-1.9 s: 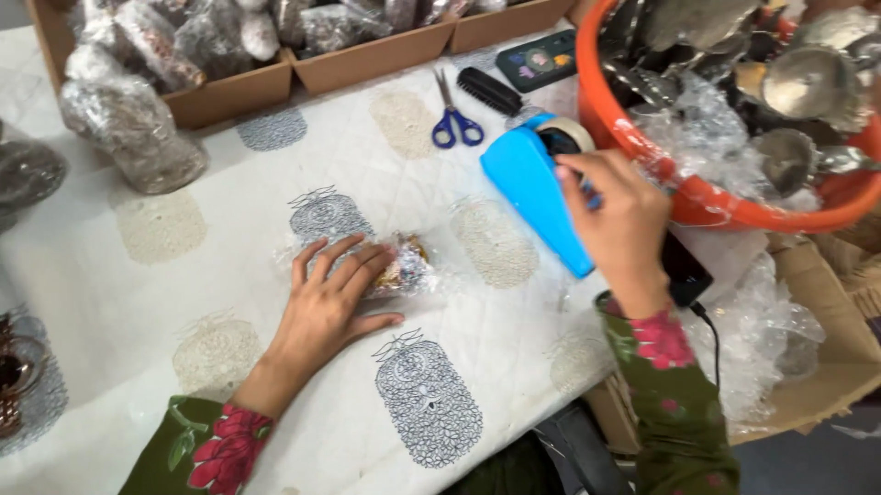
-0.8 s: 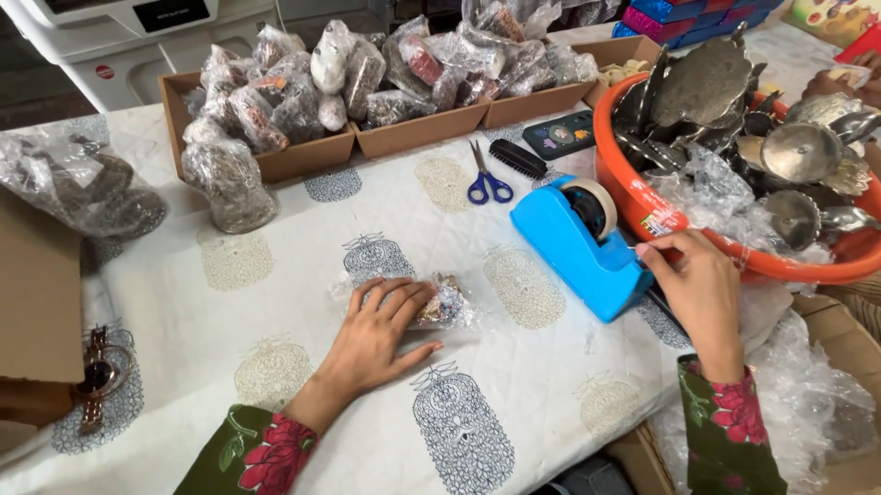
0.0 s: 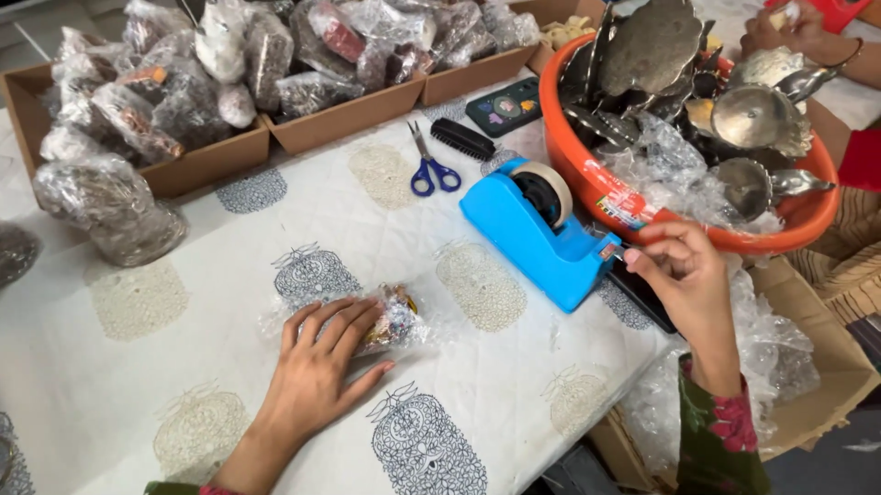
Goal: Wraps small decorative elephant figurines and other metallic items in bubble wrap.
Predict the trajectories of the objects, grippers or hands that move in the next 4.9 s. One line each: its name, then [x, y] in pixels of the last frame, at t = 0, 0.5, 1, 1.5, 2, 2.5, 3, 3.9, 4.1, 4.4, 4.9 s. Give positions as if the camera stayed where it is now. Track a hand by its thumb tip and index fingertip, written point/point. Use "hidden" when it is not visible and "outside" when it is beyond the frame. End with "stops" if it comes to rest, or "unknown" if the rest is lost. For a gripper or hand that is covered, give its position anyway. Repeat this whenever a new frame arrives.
bubble-wrapped elephant figurine: [381, 320] [382, 321] [377, 326] [361, 335] [374, 328] [357, 316] [334, 305] [334, 302] [341, 296] [344, 296] [347, 284]
left hand: [388, 364]/[375, 303] [387, 366]/[376, 307] [389, 375]/[371, 309] [378, 380]/[341, 310] [381, 370]/[355, 307] [363, 338]/[332, 358] [356, 326]/[312, 296] [349, 325]/[306, 293] [348, 327]/[306, 293] [348, 326]/[303, 290] [351, 326]/[298, 279]
right hand: [630, 255]/[645, 230] [620, 272]/[642, 273] [593, 301]/[606, 286] [366, 288]/[368, 265] [384, 302]/[370, 250] [392, 300]/[377, 247] [366, 299]/[375, 240] [368, 302]/[395, 287] [373, 306]/[392, 280] [392, 305]/[381, 269] [372, 291]/[364, 265]

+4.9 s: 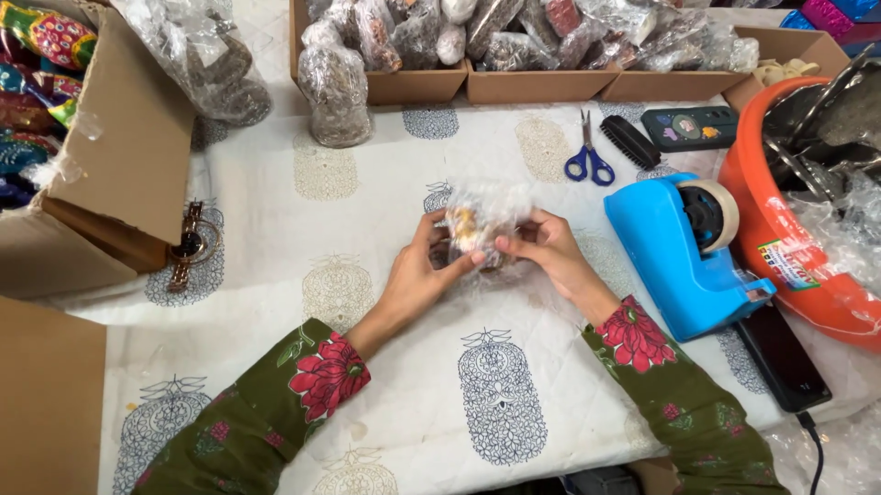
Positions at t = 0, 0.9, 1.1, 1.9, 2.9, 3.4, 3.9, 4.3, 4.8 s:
bubble-wrapped elephant figurine: [485, 231] [495, 234] [483, 238] [469, 256] [476, 260] stops
left hand: [481, 265]/[448, 211] [446, 252]/[462, 218] [465, 299]/[481, 264] [458, 237]/[466, 223] [465, 243]/[484, 221] [472, 263]/[488, 225] [480, 262]/[457, 202] [478, 262]/[474, 220] [455, 238]/[471, 220]
right hand: [502, 246]/[500, 223] [525, 220]/[517, 210] [503, 242]/[501, 224] [489, 247]/[498, 215] [497, 259]/[491, 239] [501, 247]/[500, 233] [491, 244]/[484, 221] [494, 248]/[482, 217] [493, 256]/[480, 220]

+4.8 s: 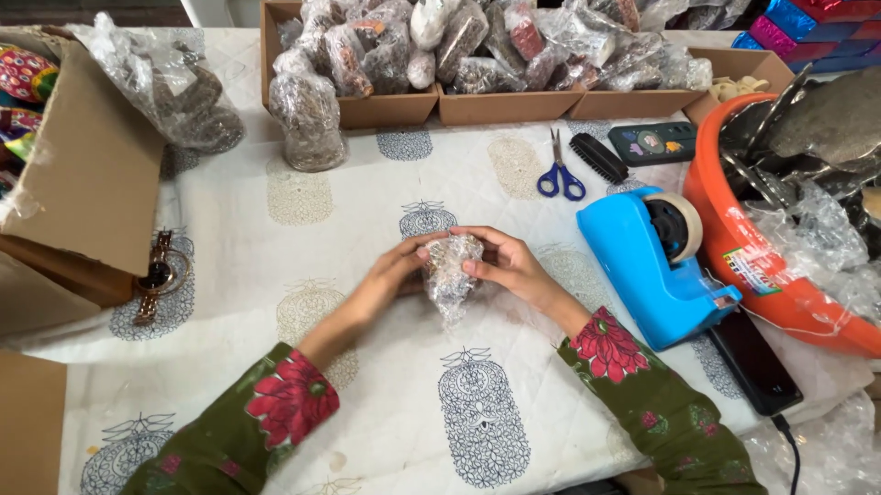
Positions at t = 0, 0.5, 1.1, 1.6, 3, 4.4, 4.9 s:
left hand: [426, 252]/[443, 233] [433, 295]/[441, 224] [450, 271]/[443, 232] [452, 272]/[446, 231] [451, 266]/[446, 242] stops
right hand: [466, 268]/[453, 232] [464, 266]/[451, 231] [461, 268]/[451, 232] [462, 263]/[451, 234] [607, 219]/[614, 204] [736, 276]/[757, 255] [731, 324]/[754, 317]

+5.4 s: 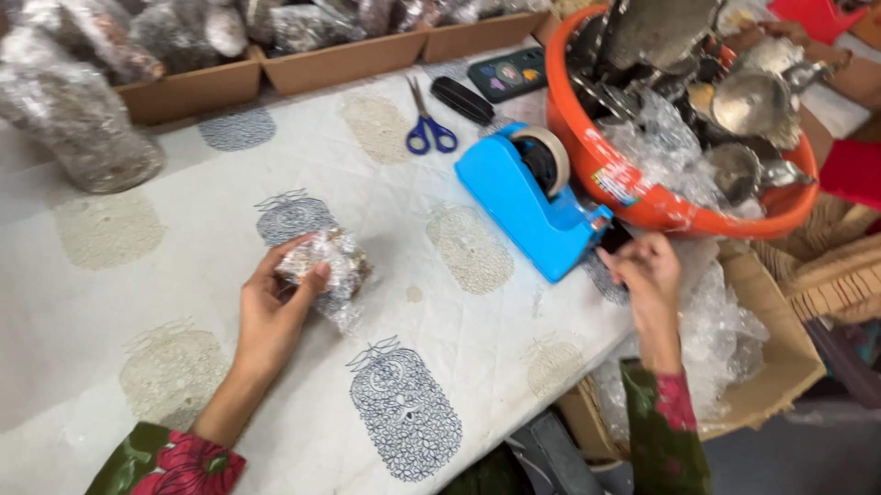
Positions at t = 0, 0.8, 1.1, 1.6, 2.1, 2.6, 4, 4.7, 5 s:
bubble-wrapped elephant figurine: [330, 271] [330, 279] [332, 277] [333, 275] [331, 270] [331, 272] [333, 274] [345, 257] [333, 262]
left hand: [324, 271]/[314, 243] [330, 278]/[321, 245] [334, 278]/[323, 243] [335, 278]/[325, 241] [330, 275]/[320, 245] [327, 274]/[320, 244] [330, 278]/[322, 247] [345, 294]/[309, 233] [335, 283]/[306, 245]
right hand: [622, 261]/[641, 254] [357, 279]/[370, 267] [358, 274]/[374, 266] [350, 273]/[379, 266] [350, 271]/[389, 267] [351, 278]/[391, 265] [367, 275]/[376, 238] [361, 271]/[366, 203] [362, 271]/[361, 197]

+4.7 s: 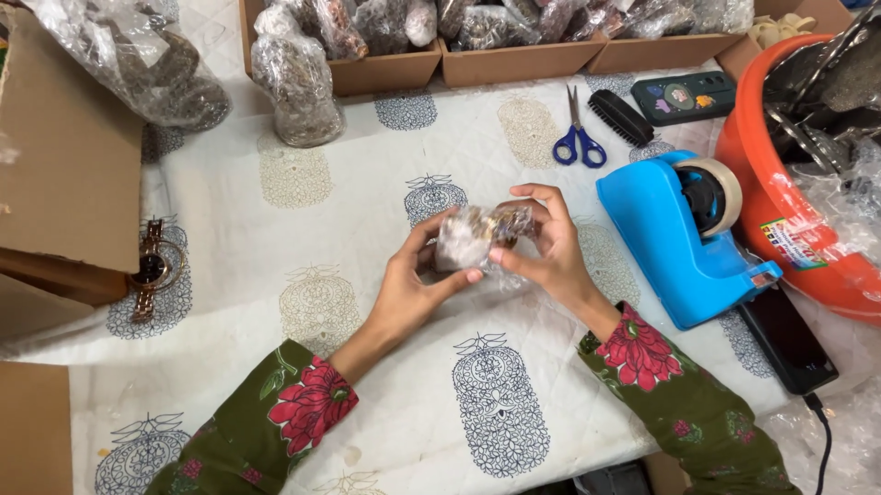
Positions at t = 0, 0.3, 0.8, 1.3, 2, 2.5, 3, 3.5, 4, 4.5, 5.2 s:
bubble-wrapped elephant figurine: [482, 239] [468, 241] [463, 243] [448, 244] [458, 245] [462, 251] [457, 257] [457, 264] [460, 256] [455, 253] [447, 251]
left hand: [477, 274]/[454, 209] [468, 261]/[447, 220] [461, 247]/[448, 214] [453, 235]/[433, 219] [462, 247]/[459, 223] [455, 252]/[463, 234] [465, 261]/[447, 210] [457, 237]/[472, 219] [467, 257]/[478, 222] [462, 251]/[473, 214] [442, 235]/[458, 213]
right hand: [494, 256]/[512, 192] [497, 256]/[509, 185] [498, 241]/[498, 228] [500, 243]/[494, 221] [480, 249]/[481, 236] [481, 251]/[474, 224] [486, 248]/[475, 235] [483, 252]/[473, 248] [485, 251]/[477, 246] [479, 251]/[469, 236] [638, 184]/[642, 177]

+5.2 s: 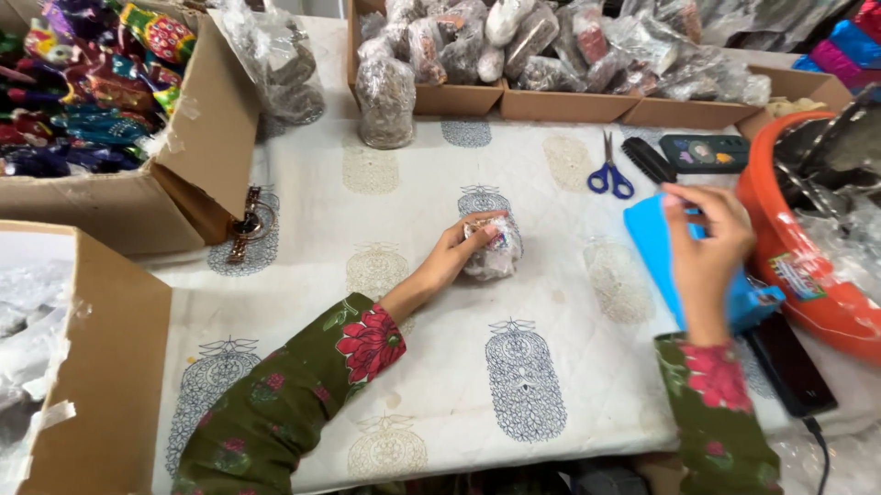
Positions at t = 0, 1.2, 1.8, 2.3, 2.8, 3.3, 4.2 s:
left hand: [490, 229]/[504, 216] [487, 224]/[500, 213] [486, 224]/[500, 214] [485, 229]/[496, 216] [505, 251]/[508, 221] [505, 245]/[508, 220] [507, 263]/[511, 220]
right hand: [663, 200]/[666, 196] [772, 267]/[777, 263] [761, 320]/[790, 318] [586, 238]/[603, 227] [526, 239]/[547, 237] [522, 240]/[541, 241] [515, 239]/[536, 248]

